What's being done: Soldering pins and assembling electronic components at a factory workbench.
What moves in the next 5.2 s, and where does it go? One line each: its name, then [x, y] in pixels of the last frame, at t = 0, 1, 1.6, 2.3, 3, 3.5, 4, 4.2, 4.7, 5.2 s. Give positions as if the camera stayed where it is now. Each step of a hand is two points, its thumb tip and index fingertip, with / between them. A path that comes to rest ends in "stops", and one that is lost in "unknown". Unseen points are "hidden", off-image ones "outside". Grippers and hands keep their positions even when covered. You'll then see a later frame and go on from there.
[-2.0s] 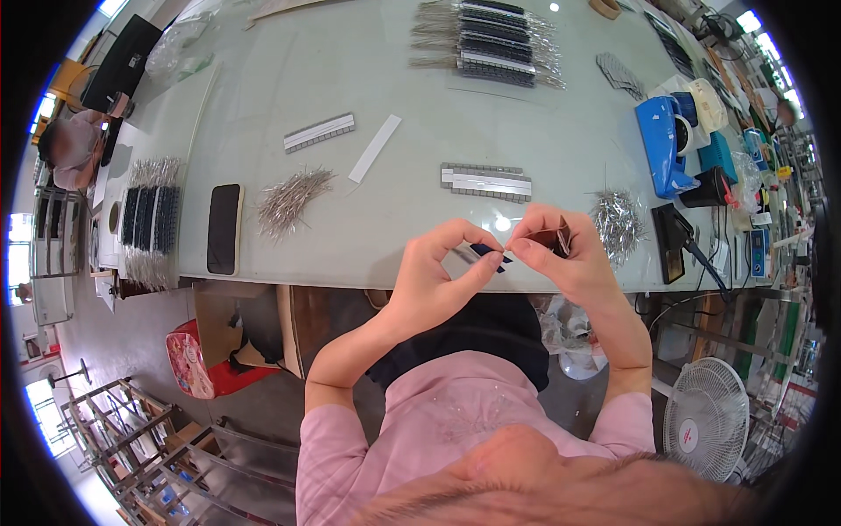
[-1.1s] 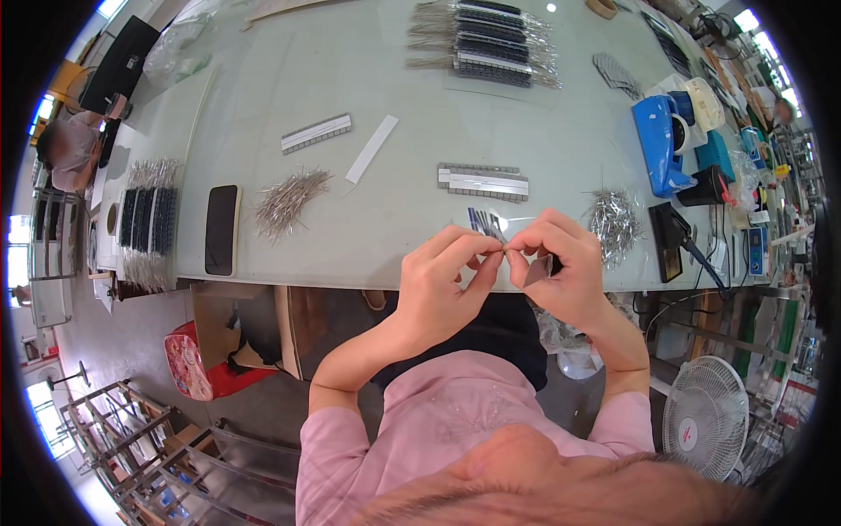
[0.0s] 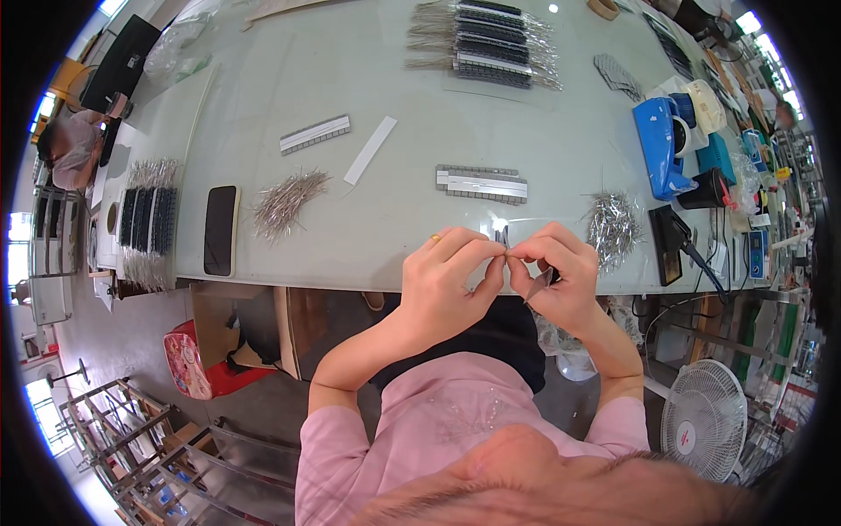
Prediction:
small dark blue solar cell piece: [499, 238] [480, 267] [487, 281] [487, 259] [485, 264] [499, 270] [495, 277] [498, 279] [505, 283] [501, 299]
black-handled knife: [547, 279] [542, 256] [543, 257] [555, 251] [569, 258] [552, 330] [556, 318] [553, 328] [570, 321] [565, 321]
left hand: [494, 258]/[497, 253] [483, 262]/[486, 261] [484, 262]/[487, 260] [495, 263]/[504, 240] [500, 272]/[502, 268] [486, 263]/[502, 264] [484, 285]/[505, 286] [486, 288]/[504, 288] [494, 284]/[510, 289] [501, 291]/[509, 292]
right hand: [510, 261]/[515, 254] [504, 263]/[506, 261] [506, 260]/[508, 261] [517, 253]/[518, 251] [533, 259]/[535, 258] [530, 291]/[534, 288] [508, 312]/[525, 288] [515, 297]/[524, 290] [522, 298]/[527, 292] [512, 307]/[527, 296]

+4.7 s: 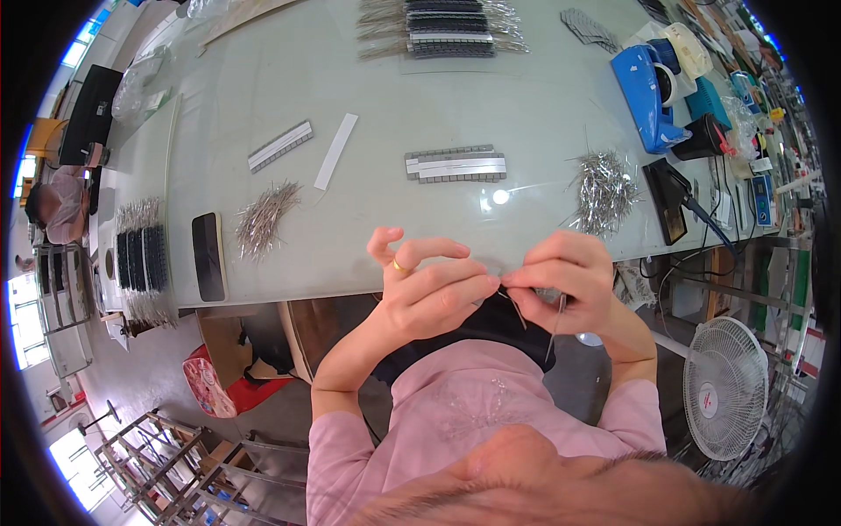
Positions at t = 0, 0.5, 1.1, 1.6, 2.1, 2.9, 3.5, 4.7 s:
small dark blue solar cell piece: [486, 272] [483, 291] [483, 285] [488, 285] [489, 285] [489, 285] [492, 282] [513, 295]
black-handled knife: [561, 306] [555, 308] [541, 311] [552, 312] [545, 309] [548, 312] [556, 310] [576, 283]
left hand: [477, 273]/[491, 279] [484, 280]/[491, 282] [483, 276]/[489, 278] [484, 276]/[488, 279] [485, 275]/[490, 278] [485, 274]/[491, 278] [489, 270]/[493, 273] [525, 290]/[518, 289]
right hand: [507, 286]/[509, 281] [497, 297]/[509, 286] [503, 284]/[507, 284] [500, 289]/[510, 284] [502, 281]/[509, 279] [502, 283]/[509, 281] [500, 280]/[516, 277] [541, 293]/[540, 295]

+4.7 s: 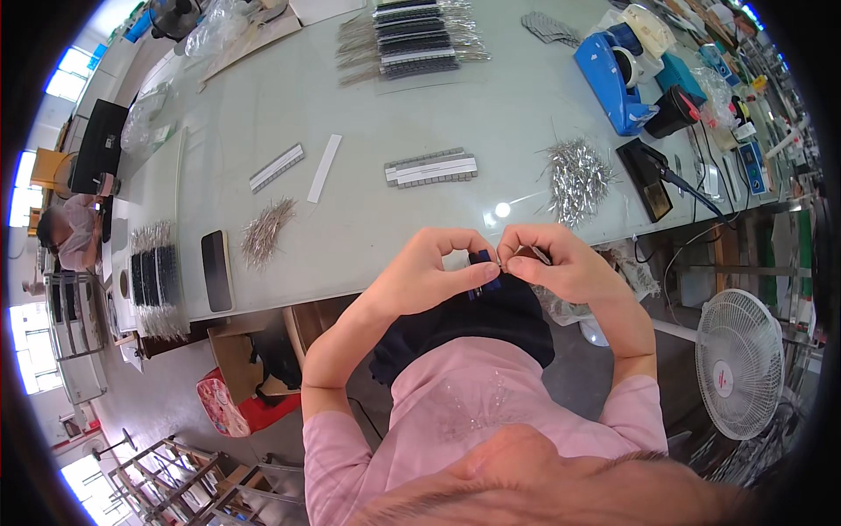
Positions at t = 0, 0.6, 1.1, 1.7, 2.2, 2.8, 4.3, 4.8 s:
small dark blue solar cell piece: [484, 275] [500, 276] [524, 242] [533, 224] [548, 221] [538, 234] [508, 223] [512, 221]
black-handled knife: [540, 254] [548, 248] [583, 216] [632, 208] stops
blue soldering iron: [683, 187] [683, 187] [683, 187] [683, 187] [683, 187] [683, 187] [648, 280] [582, 278]
left hand: [493, 268]/[489, 270] [497, 259]/[499, 262] [520, 227]/[519, 234] [521, 222]/[516, 229] [536, 220]/[529, 226] [535, 235]/[528, 241] [503, 236]/[497, 231] [506, 236]/[496, 232]
right hand: [509, 269]/[510, 272] [516, 255]/[516, 260] [559, 220]/[560, 209] [626, 207]/[629, 197] [589, 227]/[592, 211] [561, 235]/[564, 233] [618, 255]/[628, 252] [557, 273]/[569, 266]

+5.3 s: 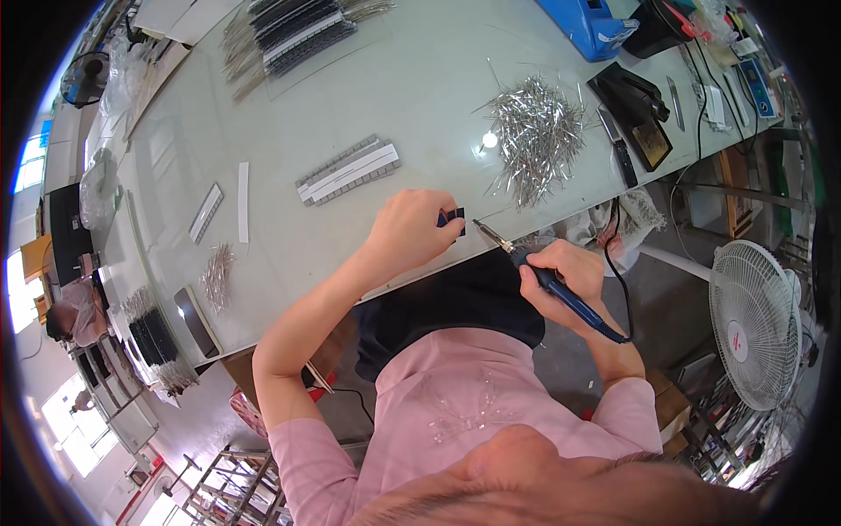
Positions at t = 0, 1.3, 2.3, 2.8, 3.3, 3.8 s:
small dark blue solar cell piece: [449, 220] [275, 129] outside outside hidden hidden
blue soldering iron: [551, 281] [623, 223] [621, 178] [621, 190] [658, 191] [708, 155]
grey cell strip with white centre band: [353, 172] [353, 172] [353, 172] [353, 172] [372, 163] [374, 200]
left hand: [458, 222]/[446, 218] [280, 91]/[292, 92] outside [367, 72]/[372, 51] [369, 182]/[359, 141] [379, 216]/[372, 180]
right hand: [524, 266]/[535, 260] [608, 198]/[621, 186] [606, 170]/[617, 168] [603, 168]/[613, 165] [653, 162]/[650, 168] [700, 127]/[695, 141]

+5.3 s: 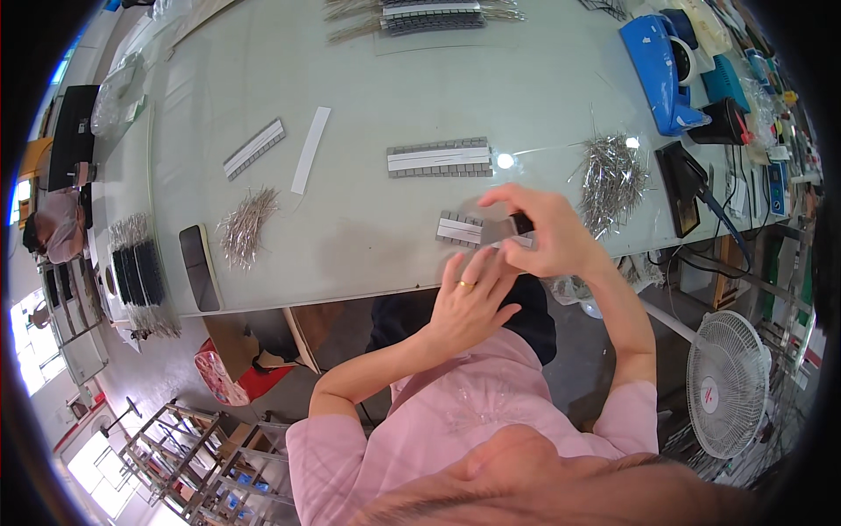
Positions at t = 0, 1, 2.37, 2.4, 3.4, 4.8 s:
black-handled knife: [515, 225] [483, 264] [565, 218] [560, 220] [506, 211] [506, 215]
grey cell strip with white centre band: [476, 233] [372, 237] [339, 235] stops
grey cell strip with white centre band: [439, 159] [439, 159] [461, 219] [463, 226] stops
left hand: [511, 306]/[514, 261] [361, 277]/[355, 243] [455, 235]/[474, 209] [456, 240]/[475, 213] [476, 280]/[479, 235] [481, 278]/[483, 233]
right hand: [513, 242]/[490, 204] [486, 280]/[461, 238] [556, 219]/[561, 206] [551, 220]/[557, 210] [496, 224]/[512, 200] [498, 228]/[512, 206]

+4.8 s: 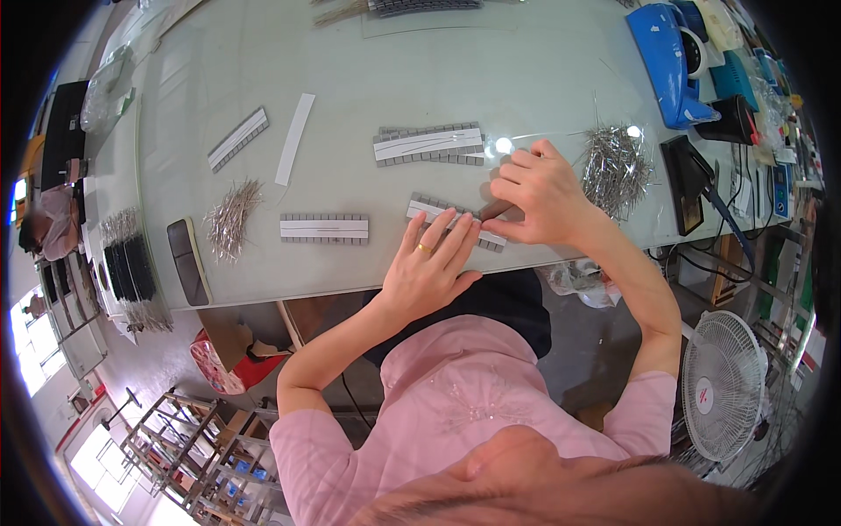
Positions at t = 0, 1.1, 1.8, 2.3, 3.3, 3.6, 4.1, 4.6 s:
black-handled knife: [501, 206] [502, 260] hidden hidden [546, 268] [536, 245] [536, 195] [523, 191]
grey cell strip with white centre band: [456, 224] [458, 223] [454, 222] [467, 226] [467, 227] [479, 237] [477, 244] [466, 243]
left hand: [473, 271]/[475, 225] [468, 272]/[475, 228] [464, 268]/[476, 232] [485, 280]/[488, 240] [485, 283]/[489, 241] [466, 301]/[480, 264] [451, 292]/[463, 269] [459, 242]/[484, 212]
right hand: [491, 220]/[507, 197] [497, 236]/[502, 235] [651, 242]/[650, 243] [651, 260]/[652, 253] [553, 275]/[551, 268] [547, 250]/[552, 235] [540, 199]/[542, 194] [522, 188]/[529, 184]

